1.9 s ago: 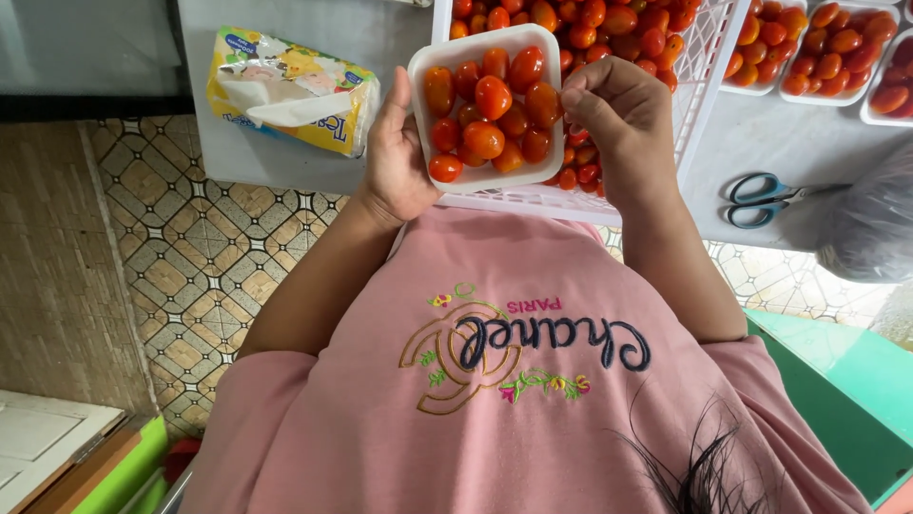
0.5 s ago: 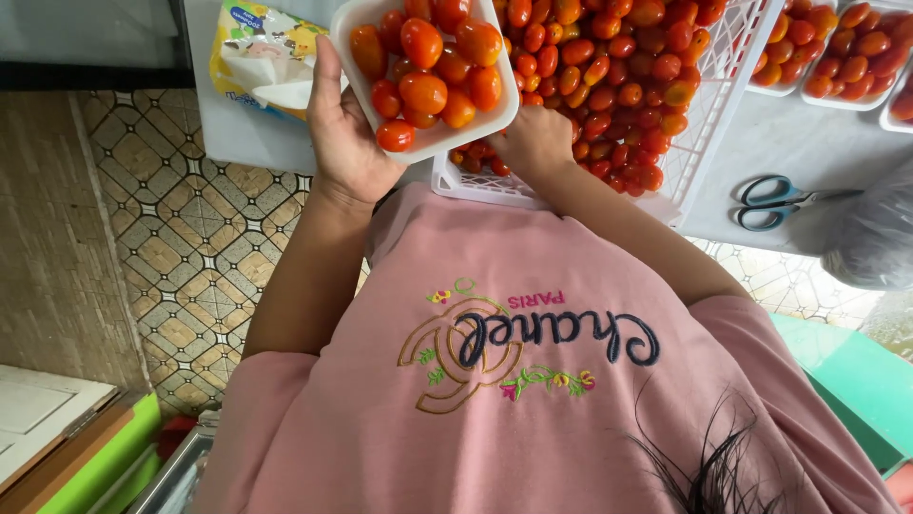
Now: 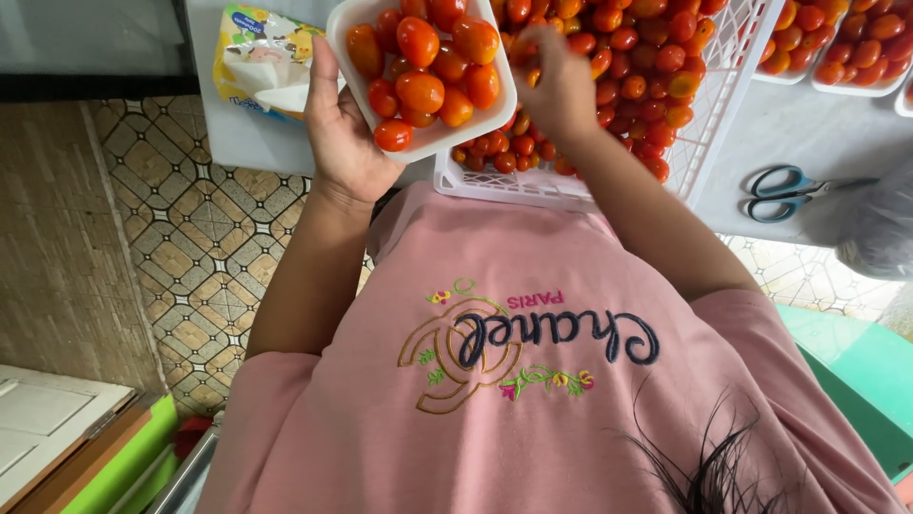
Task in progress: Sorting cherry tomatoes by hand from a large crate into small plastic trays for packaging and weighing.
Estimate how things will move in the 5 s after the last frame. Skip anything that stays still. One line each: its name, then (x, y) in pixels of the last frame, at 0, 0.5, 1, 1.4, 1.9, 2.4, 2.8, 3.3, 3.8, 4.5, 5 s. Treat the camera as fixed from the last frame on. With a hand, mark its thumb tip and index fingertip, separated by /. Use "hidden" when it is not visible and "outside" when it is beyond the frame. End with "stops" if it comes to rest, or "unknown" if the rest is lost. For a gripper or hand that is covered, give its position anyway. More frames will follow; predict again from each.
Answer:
white tray of cherry tomatoes: (421, 69) (416, 66) (423, 64) (438, 72) (456, 76) (469, 92) (477, 97) (503, 127) (492, 94) (413, 66) (390, 56)
orange-red cherry tomato: (475, 40) (472, 37) (479, 42) (494, 55) (516, 65) (528, 84) (536, 92) (543, 94) (550, 96) (474, 44) (449, 25)
red cherry tomato: hidden hidden hidden hidden (613, 82) (634, 119) (643, 115) (508, 113) (464, 82) (378, 51) (348, 38)
left hand: (319, 43)/(397, 7) (315, 41)/(396, 3) (322, 38)/(401, 6) (340, 46)/(419, 19) (362, 44)/(447, 20) (380, 58)/(463, 43) (388, 59)/(471, 46) (454, 70)/(528, 80) (399, 53)/(501, 44) (310, 39)/(387, 2) (280, 29)/outside
right hand: (513, 70)/(521, 44) (551, 99)/(533, 108) (515, 117)/(512, 113) (501, 121)/(510, 123) (627, 92)/(596, 67) (630, 147)/(645, 86) (637, 141)/(645, 94) (522, 99)/(507, 79) (645, 43)/(617, 18) (541, 110)/(529, 112) (499, 81)/(489, 37)

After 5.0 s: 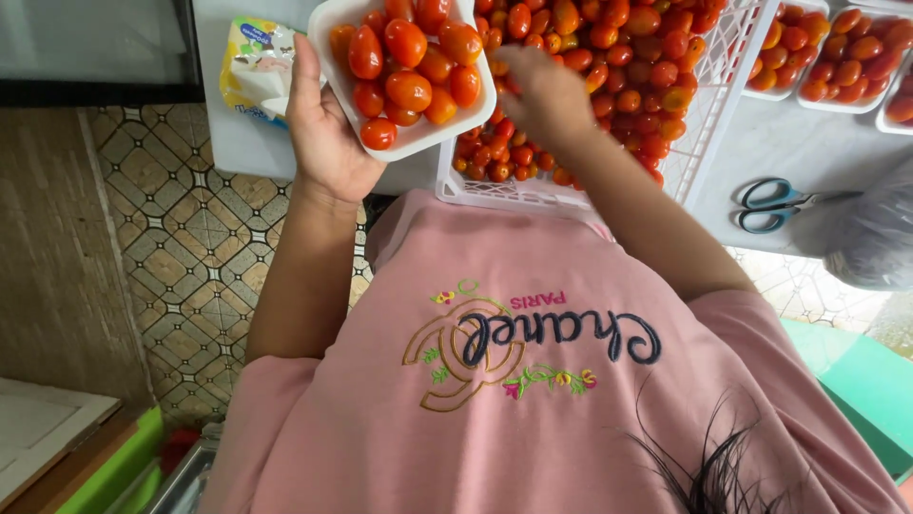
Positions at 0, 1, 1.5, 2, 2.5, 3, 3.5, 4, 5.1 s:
white tray of cherry tomatoes: (402, 70) (406, 87) (397, 85) (404, 89) (434, 93) (436, 98) (438, 98) (447, 100) (475, 58)
orange-red cherry tomato: (459, 43) (461, 62) (449, 53) (455, 62) (489, 80) (490, 88) (493, 87) (502, 93) hidden
red cherry tomato: (364, 53) (371, 72) (358, 66) (367, 74) (401, 81) (404, 88) (407, 85) (415, 90) hidden
red cherry tomato: hidden hidden hidden hidden (589, 108) (631, 128) (642, 113) (588, 127) hidden
left hand: (300, 42)/(371, 2) (313, 63)/(384, 26) (297, 62)/(365, 21) (307, 67)/(377, 30) (342, 67)/(418, 41) (345, 72)/(423, 47) (349, 69)/(425, 48) (357, 71)/(437, 50) outside/(461, 3)

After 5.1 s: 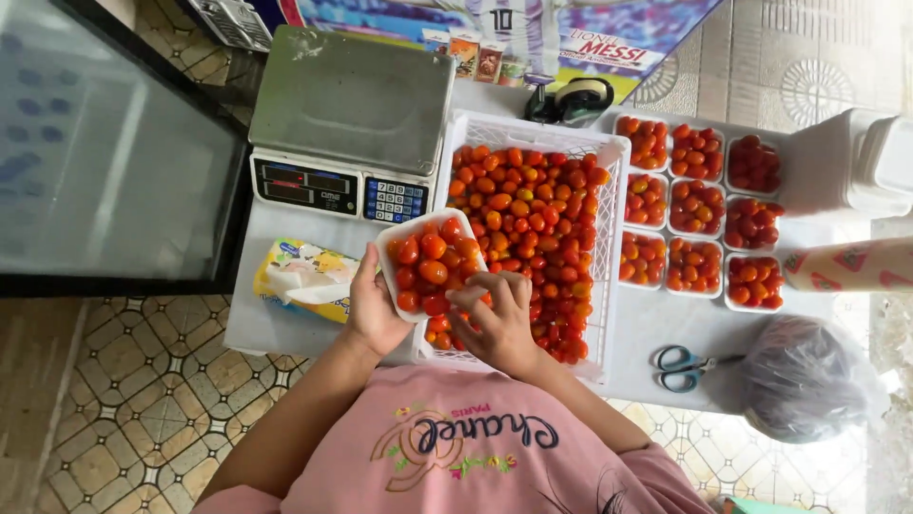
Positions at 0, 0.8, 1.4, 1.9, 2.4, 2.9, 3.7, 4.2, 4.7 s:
white tray of cherry tomatoes: (432, 264) (359, 204) (358, 102) (370, 116) (343, 109) hidden hidden hidden hidden
left hand: (371, 234)/(423, 236) (276, 159)/(313, 181) (286, 48)/(337, 82) unknown
right hand: (455, 305)/(448, 293) (420, 212)/(411, 201) (392, 114)/(389, 102) (400, 116)/(387, 100) (413, 175)/(405, 149) (416, 256)/(402, 235) (422, 255)/(413, 238) (489, 311)/(483, 300) (512, 260)/(502, 237)

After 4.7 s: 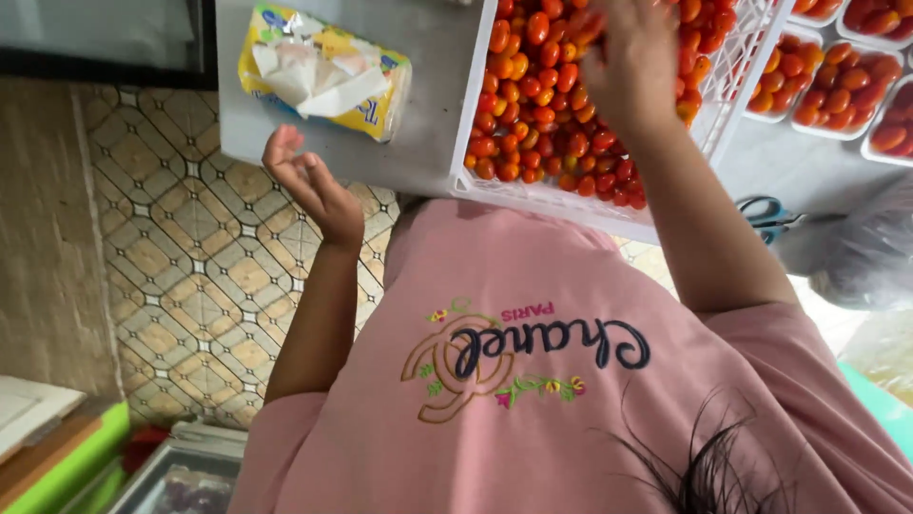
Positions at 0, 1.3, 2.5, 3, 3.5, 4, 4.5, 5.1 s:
orange-red cherry tomato: hidden hidden hidden hidden hidden hidden (643, 71) (619, 125)
left hand: (304, 156)/(287, 130) (427, 119)/(433, 107) (430, 120)/(436, 109) (447, 126)/(452, 114) (432, 116)/(433, 103) (397, 106)/(398, 93) (444, 104)/(446, 91) (584, 146)/(587, 121)
right hand: (590, 57)/(586, 13) (575, 118)/(535, 105) unknown

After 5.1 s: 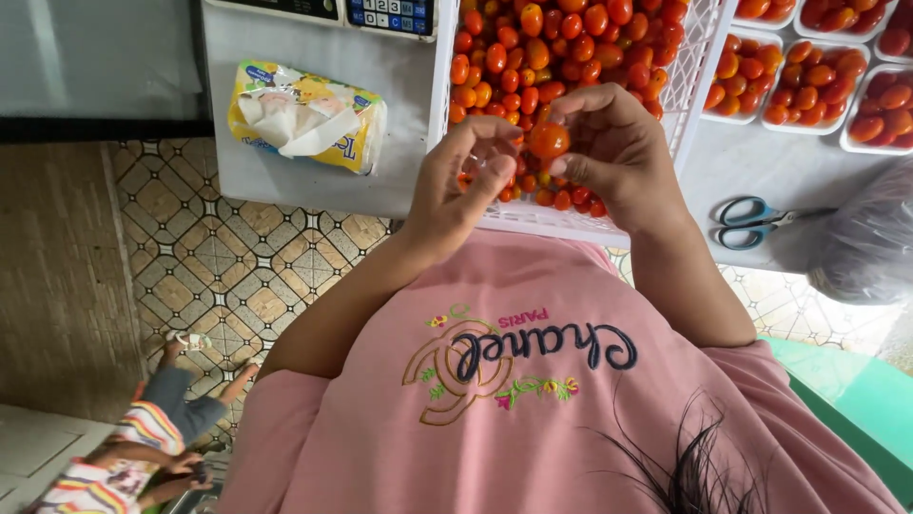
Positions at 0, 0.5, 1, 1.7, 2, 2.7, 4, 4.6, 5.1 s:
orange cherry tomato: hidden hidden hidden hidden hidden (461, 169) (487, 184) (464, 163) hidden
left hand: (508, 163)/(518, 139) (416, 127)/(424, 109) (374, 146)/(385, 131) (365, 146)/(375, 132) (342, 158)/(351, 147) (357, 157)/(364, 142) (483, 196)/(503, 171) (456, 169)/(468, 157) (399, 129)/(412, 120)
right hand: (551, 166)/(559, 115) (618, 60)/(640, 7) (464, 176)/(465, 158) (458, 167)/(463, 158) (500, 86)/(499, 51) (467, 170)/(449, 164) (502, 191)/(489, 158) (466, 172)/(459, 148) (486, 157)/(494, 163)

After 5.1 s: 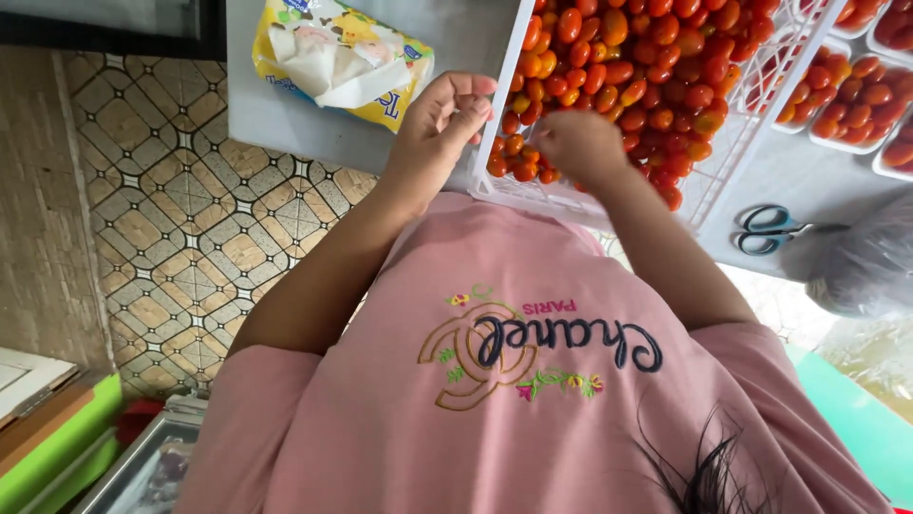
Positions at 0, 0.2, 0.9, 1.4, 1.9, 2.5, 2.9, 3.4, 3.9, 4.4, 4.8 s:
red cherry tomato: hidden hidden hidden (576, 126) (646, 202) (660, 211) (661, 209) (639, 195) (525, 106) outside outside
left hand: (485, 104)/(494, 93) (476, 118)/(485, 102) (523, 153)/(529, 134) (500, 174)/(502, 154) (653, 213)/(652, 186) (657, 239)/(667, 185) (659, 233)/(673, 185) (637, 217)/(673, 192) (518, 118)/(519, 88) (282, 33)/(291, 22) (179, 66)/(187, 59)
right hand: (537, 136)/(541, 142) (529, 152)/(535, 155) (525, 146)/(519, 128) (583, 136)/(557, 122) (637, 215)/(651, 169) (658, 216)/(669, 181) (656, 220)/(673, 184) (627, 205)/(654, 172) (524, 123)/(548, 87) outside outside

